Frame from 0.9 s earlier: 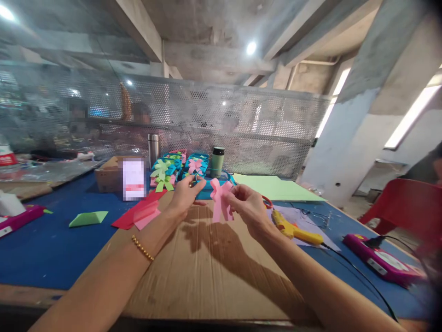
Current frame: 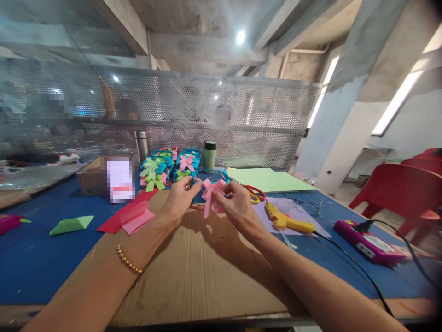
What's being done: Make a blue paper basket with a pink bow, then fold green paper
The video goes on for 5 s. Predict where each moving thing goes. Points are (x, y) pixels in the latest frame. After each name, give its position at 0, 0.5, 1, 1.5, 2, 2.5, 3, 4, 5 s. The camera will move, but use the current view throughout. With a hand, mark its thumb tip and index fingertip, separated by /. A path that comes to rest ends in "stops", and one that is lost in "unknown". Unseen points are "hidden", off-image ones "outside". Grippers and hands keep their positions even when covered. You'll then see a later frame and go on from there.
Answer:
right hand: (216, 191)/(221, 195) (216, 190)/(224, 196) (217, 190)/(223, 195) (236, 178)/(235, 183) (218, 199)/(209, 189) (219, 199)/(211, 189) (218, 201)/(210, 191) (219, 204)/(211, 199) (220, 204)/(213, 197)

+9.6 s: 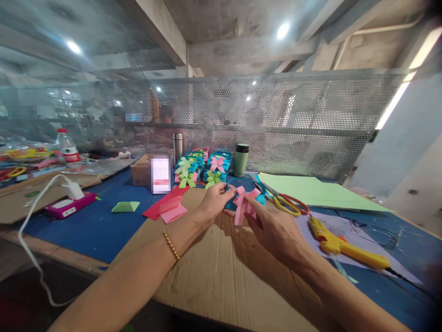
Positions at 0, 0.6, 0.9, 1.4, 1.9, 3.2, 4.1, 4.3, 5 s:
right hand: (251, 213)/(246, 201) (250, 213)/(246, 203) (251, 213)/(246, 202) (252, 214)/(245, 207) (253, 213)/(245, 207) (254, 213)/(246, 207) (254, 211)/(248, 211) (254, 211)/(247, 209) (254, 211)/(246, 206)

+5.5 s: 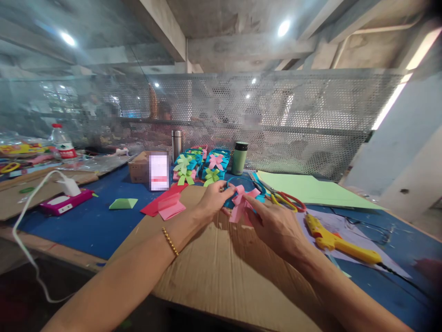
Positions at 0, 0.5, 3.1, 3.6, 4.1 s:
pink paper bow: (242, 200) (241, 199) hidden (210, 180) (210, 180)
blue paper basket: (241, 194) (240, 194) hidden (212, 179) (212, 179)
right hand: (251, 209)/(244, 199) (253, 208)/(245, 206) (292, 176)/(282, 176) (314, 169)/(303, 165) outside

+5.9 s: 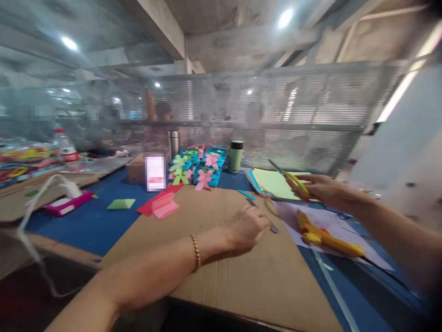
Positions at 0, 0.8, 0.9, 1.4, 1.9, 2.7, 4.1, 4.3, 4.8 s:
scissors with yellow and red handles: (294, 182) (322, 172) (320, 174) (309, 179) (290, 189) stops
light green paper sheet: (278, 184) (295, 187) (296, 187) (285, 181) (220, 211) (212, 243) (230, 246) (229, 237) (241, 229)
left hand: (265, 229)/(263, 231) (275, 197)/(273, 190) (276, 199)/(275, 192) (248, 174)/(252, 178) (218, 229)/(223, 239) (184, 242)/(176, 255) (198, 259)/(199, 268) (210, 235)/(198, 244) (215, 220)/(207, 225)
right hand: (291, 188)/(287, 183) (315, 168)/(313, 169) (312, 170)/(310, 172) (303, 178)/(307, 177) (268, 204)/(258, 191) (255, 265)/(263, 284) (271, 296)/(268, 312) (270, 264)/(268, 258) (256, 302)/(264, 260)

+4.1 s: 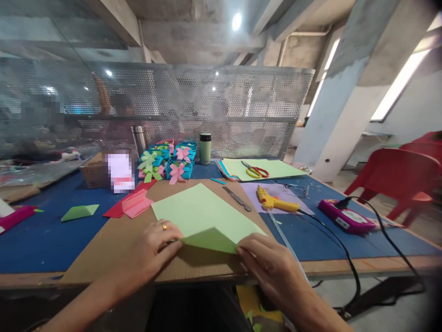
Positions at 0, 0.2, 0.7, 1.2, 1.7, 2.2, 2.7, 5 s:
light green paper sheet: (207, 218) (205, 212) (212, 207) stops
left hand: (181, 240)/(184, 247) (190, 217)/(180, 228) (194, 205)/(187, 211) (199, 204)/(191, 212) (195, 203)/(190, 211) (194, 202)/(188, 210) (193, 202)/(188, 211) (197, 201)/(200, 207)
right hand: (242, 248)/(241, 260) (240, 226)/(239, 223) (233, 259)/(236, 225) (231, 253)/(235, 222) (233, 248)/(238, 220) stops

